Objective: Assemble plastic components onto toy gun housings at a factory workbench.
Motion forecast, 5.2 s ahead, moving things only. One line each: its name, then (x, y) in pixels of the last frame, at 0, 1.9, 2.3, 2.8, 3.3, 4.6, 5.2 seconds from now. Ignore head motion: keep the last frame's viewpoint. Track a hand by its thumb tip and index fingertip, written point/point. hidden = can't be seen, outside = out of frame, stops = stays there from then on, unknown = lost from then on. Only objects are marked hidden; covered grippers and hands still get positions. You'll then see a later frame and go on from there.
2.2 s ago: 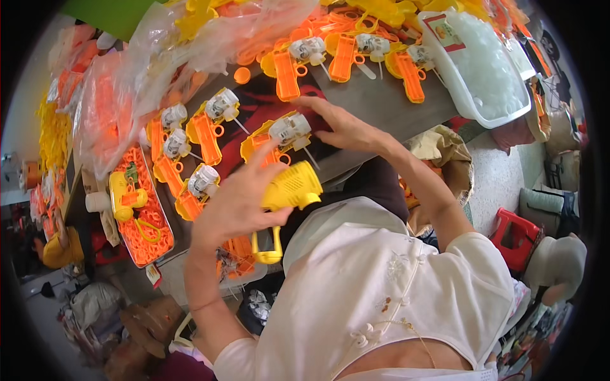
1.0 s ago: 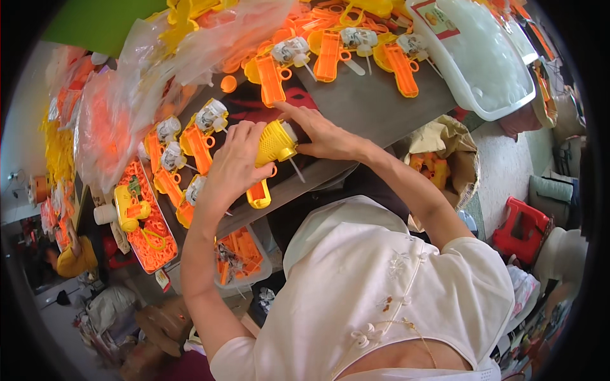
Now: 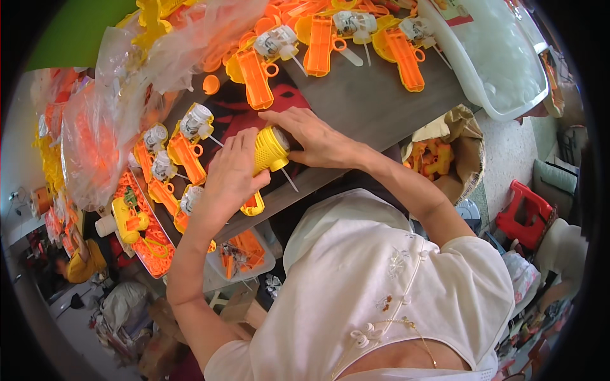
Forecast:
yellow toy gun shell half: (267, 151) (262, 187) (245, 197) (182, 203) (198, 212) (208, 215) (227, 195)
orange and yellow gun housing with motor: (252, 200) (267, 153) (248, 155) (213, 169) (217, 180) (226, 186) (248, 159)
left hand: (263, 170)/(256, 131) (293, 172)/(259, 147) (266, 189)/(233, 148) (224, 185)/(199, 156) (172, 203)/(171, 166) (201, 221)/(166, 177) (268, 185)/(228, 150)
right hand: (290, 154)/(261, 116) (275, 192)/(255, 139) (273, 184)/(237, 131) (256, 174)/(237, 140) (264, 201)/(235, 145) (281, 188)/(265, 154) (256, 196)/(213, 136)

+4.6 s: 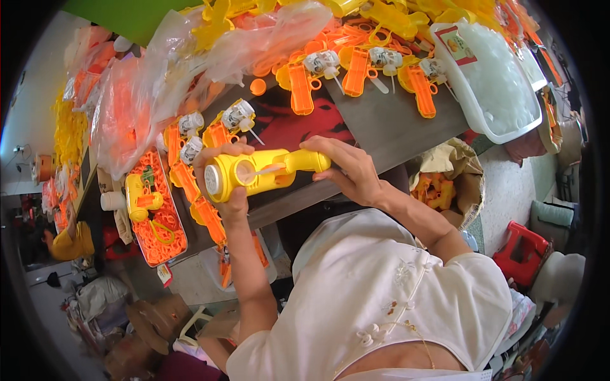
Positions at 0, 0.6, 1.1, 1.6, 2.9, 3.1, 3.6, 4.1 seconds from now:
yellow toy gun shell half: (253, 179) (276, 164) (177, 172) (143, 159) (140, 179) stops
orange and yellow gun housing with motor: (267, 166) (291, 146) (216, 189) hidden (156, 188) stops
yellow toy gun shell half: hidden hidden hidden hidden (384, 18) (268, 112) (306, 130) (306, 130)
orange and yellow gun housing with motor: (302, 79) (302, 79) (302, 79) (302, 79) (293, 139) (287, 168) stops
left hand: (240, 188)/(211, 146) (300, 178)/(270, 140) (200, 176)/(178, 161) (147, 169)/(129, 160) (287, 156)/(263, 123) (265, 120)/(246, 86) (303, 147)/(303, 110) (301, 148)/(300, 114)
right hand: (313, 179)/(307, 145) (294, 179)/(272, 115) (328, 133)/(319, 103) (319, 149)/(312, 141) (390, 38)/(386, 29) (322, 141)/(312, 130) (327, 140)/(310, 100) (322, 141)/(309, 101)

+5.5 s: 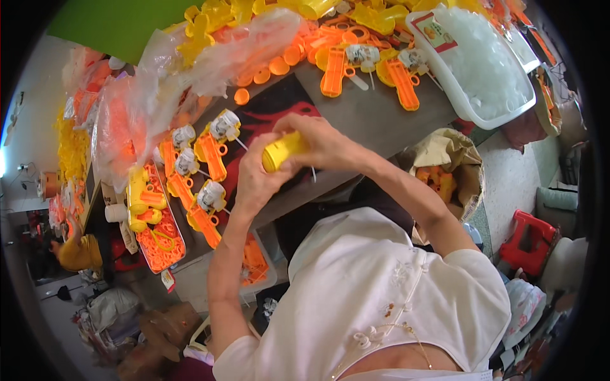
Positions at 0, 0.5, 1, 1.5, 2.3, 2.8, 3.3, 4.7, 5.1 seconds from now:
yellow toy gun shell half: (284, 152) (284, 148) (236, 157) (250, 174) (256, 147) (298, 147) (300, 154) (240, 151) (255, 130)
orange and yellow gun housing with motor: (282, 141) (302, 134) (268, 145) (276, 154) (284, 148) (314, 124) (295, 141) (269, 147) (293, 141)
left hand: (298, 164)/(283, 137) (285, 164)/(272, 121) (250, 163)/(232, 129) (239, 171)/(215, 129) (276, 165)/(254, 129) (308, 164)/(288, 120) (292, 165)/(283, 146) (247, 165)/(227, 123) (268, 145)/(247, 123)
right hand: (289, 160)/(284, 130) (297, 159)/(281, 117) (303, 150)/(289, 131) (310, 152)/(296, 131) (300, 163)/(298, 114) (303, 148)/(293, 119) (308, 151)/(302, 137) (305, 164)/(290, 134) (310, 148)/(300, 135)

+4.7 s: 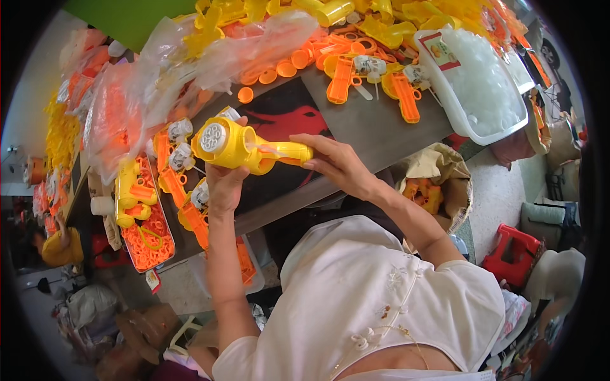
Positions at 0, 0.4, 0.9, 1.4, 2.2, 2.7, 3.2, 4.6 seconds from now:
yellow toy gun shell half: (240, 152) (255, 132) (101, 241) (137, 249) stops
orange and yellow gun housing with motor: (269, 150) (292, 146) (128, 235) (147, 249) stops
orange and yellow gun housing with motor: (195, 210) (195, 210) (195, 210) (195, 210) (218, 201) (295, 153) (292, 158) (285, 165)
yellow toy gun shell half: hidden hidden hidden hidden hidden hidden outside (260, 133)
left hand: (249, 167)/(229, 122) (269, 148)/(248, 124) (111, 239)/(101, 246) (128, 246)/(123, 249) (232, 220)/(203, 184) (300, 175)/(289, 135) (297, 183)/(288, 140) (265, 153)/(251, 111)
right hand: (306, 170)/(292, 139) (310, 154)/(300, 140) (313, 149)/(303, 142) (315, 149)/(306, 141) (385, 50)/(382, 40) (373, 13)/(375, 5) (365, 8)/outside (329, 120)/(322, 105)

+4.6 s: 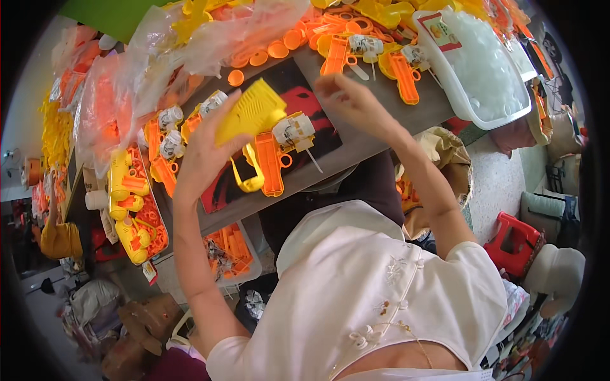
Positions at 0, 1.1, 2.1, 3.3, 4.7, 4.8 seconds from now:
orange and yellow gun housing with motor: (276, 148) (270, 179) (273, 170) (309, 108) (274, 118) (287, 116)
yellow toy gun shell half: (250, 114) (299, 129) (293, 131) (295, 131) (251, 121) (252, 102)
left hand: (255, 135)/(239, 92) (283, 155)/(279, 119) (278, 153)/(271, 106) (290, 154)/(273, 111) (238, 141)/(221, 92) (265, 143)/(238, 100)
right hand: (324, 100)/(316, 84) (308, 145)/(292, 103) (295, 146)/(289, 109) (306, 140)/(294, 95) (310, 139)/(306, 112) (312, 134)/(307, 113)

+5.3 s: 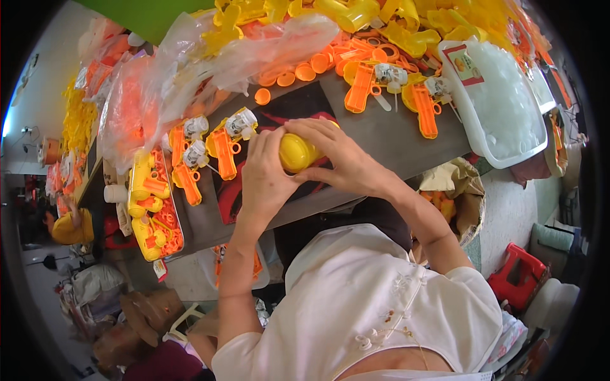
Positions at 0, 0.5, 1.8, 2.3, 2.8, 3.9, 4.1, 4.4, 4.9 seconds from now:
orange and yellow gun housing with motor: (315, 135) (282, 202) (154, 188) stops
yellow toy gun shell half: (297, 152) (287, 163) (139, 177) stops
orange and yellow gun housing with motor: (227, 140) (227, 140) (227, 140) (259, 135) (298, 145) (287, 170) (287, 170) (283, 189) (284, 189)
yellow toy gun shell half: hidden hidden hidden hidden outside (291, 130) (299, 148) (303, 149) (304, 150)
left hand: (309, 167)/(287, 131) (300, 181)/(278, 144) (116, 160)/(106, 162) (277, 161)/(255, 121) (314, 177)/(296, 130) (283, 150)/(284, 111) (291, 164)/(287, 130) (301, 164)/(301, 127) (295, 168)/(296, 131)
right hand: (305, 176)/(292, 123) (318, 169)/(310, 123) (315, 162)/(309, 154) (333, 107)/(323, 102) (284, 20)/(279, 18) (303, 92)/(289, 91) (335, 139)/(317, 111) (325, 159)/(308, 117) (320, 160)/(306, 122)

